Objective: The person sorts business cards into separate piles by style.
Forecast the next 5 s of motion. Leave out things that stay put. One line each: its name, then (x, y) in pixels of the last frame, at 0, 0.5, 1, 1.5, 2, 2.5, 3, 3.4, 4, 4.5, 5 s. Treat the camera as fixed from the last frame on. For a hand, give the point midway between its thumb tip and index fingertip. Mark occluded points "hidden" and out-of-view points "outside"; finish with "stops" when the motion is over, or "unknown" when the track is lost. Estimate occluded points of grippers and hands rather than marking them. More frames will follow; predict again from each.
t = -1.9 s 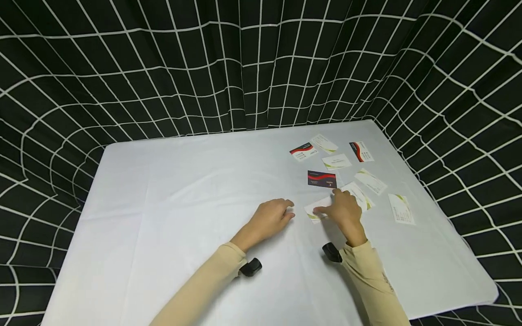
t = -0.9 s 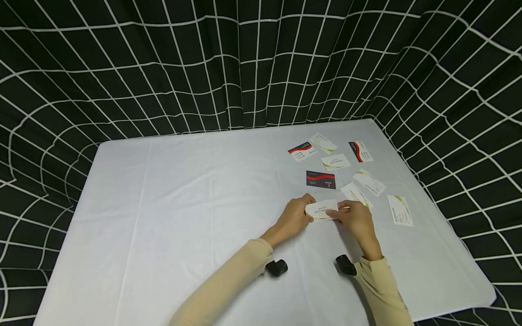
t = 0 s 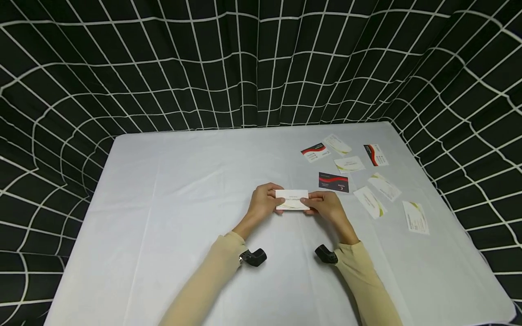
white business card with yellow swoosh: (292, 199) (267, 196) (236, 196) (220, 197) (221, 197) (220, 196) (222, 196) (226, 197) stops
left hand: (289, 196) (262, 193) (232, 193) (215, 193) (217, 193) (217, 193) (214, 188) (233, 182) (328, 191) (374, 203) (377, 204)
right hand: (309, 199) (285, 199) (255, 199) (240, 200) (241, 201) (242, 200) (243, 200) (282, 204) (369, 199) (379, 205) (379, 206)

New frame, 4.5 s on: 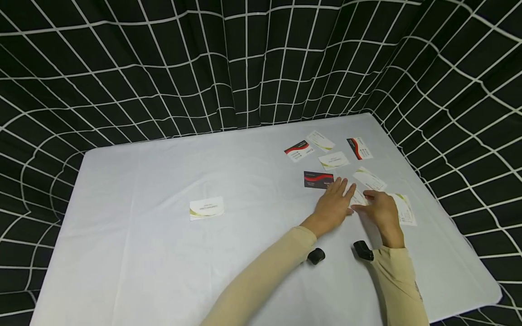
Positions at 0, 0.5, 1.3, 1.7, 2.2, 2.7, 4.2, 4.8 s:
white business card with yellow swoosh: (358, 198) (362, 200) (335, 201) (305, 198) (275, 196) (257, 196) (197, 206) (198, 207)
left hand: (359, 199) (362, 199) (331, 193) (299, 194) (271, 194) (253, 193) (195, 206) (196, 206)
right hand: (364, 200) (364, 201) (351, 198) (323, 198) (297, 195) (279, 195) (224, 205) (224, 206)

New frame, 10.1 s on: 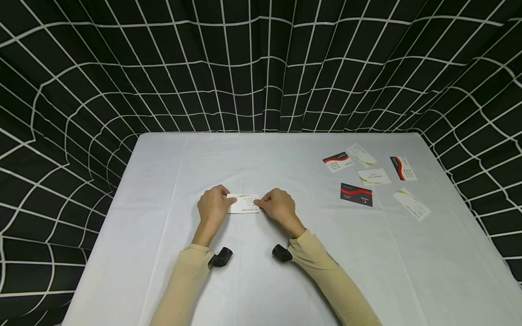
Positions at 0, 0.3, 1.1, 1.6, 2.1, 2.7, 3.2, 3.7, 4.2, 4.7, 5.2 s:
white business card with yellow swoosh: (411, 204) (411, 204) (411, 204) (411, 204) (411, 204) (406, 201) (397, 216) (364, 203) (316, 193) (271, 194) (244, 201)
left hand: (237, 197) (237, 198) (236, 197) (261, 188) (335, 196) (391, 206) (393, 207) (360, 196) (313, 187) (268, 188) (240, 196)
right hand: (263, 207) (263, 205) (263, 205) (273, 204) (360, 193) (413, 204) (401, 212) (382, 205) (333, 200) (290, 202) (264, 209)

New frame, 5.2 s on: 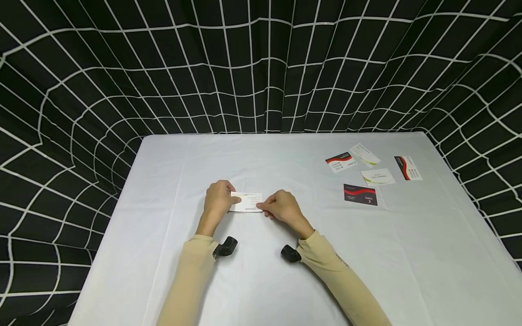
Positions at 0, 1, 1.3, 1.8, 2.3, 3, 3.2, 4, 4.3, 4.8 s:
white business card with yellow swoosh: (378, 177) (378, 177) (378, 177) (378, 177) (378, 177) (373, 179) (372, 178) (333, 181) (301, 189) (263, 199)
left hand: (242, 197) (242, 201) (242, 201) (284, 187) (351, 187) (367, 178) (365, 174) (331, 174) (297, 181) (256, 195)
right hand: (266, 209) (265, 211) (265, 210) (325, 181) (397, 175) (386, 177) (387, 175) (353, 180) (321, 190) (282, 200)

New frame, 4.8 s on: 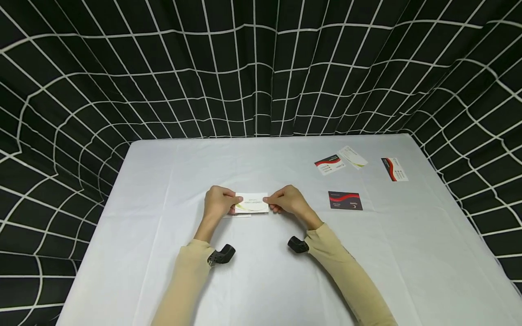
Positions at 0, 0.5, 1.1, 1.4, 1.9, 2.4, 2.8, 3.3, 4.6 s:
white business card with yellow swoosh: (252, 203) (234, 207) stops
white business card with yellow swoosh: (352, 158) (352, 158) (352, 158) (352, 158) (352, 158) (352, 158) (352, 158) (354, 157) (297, 183)
left hand: (246, 198) (226, 203) (225, 204) (226, 206) (226, 205) (272, 177) (325, 175) (337, 172) (293, 176)
right hand: (272, 204) (254, 207) (253, 207) (254, 207) (256, 205) (314, 185) (367, 161) (366, 165) (313, 184)

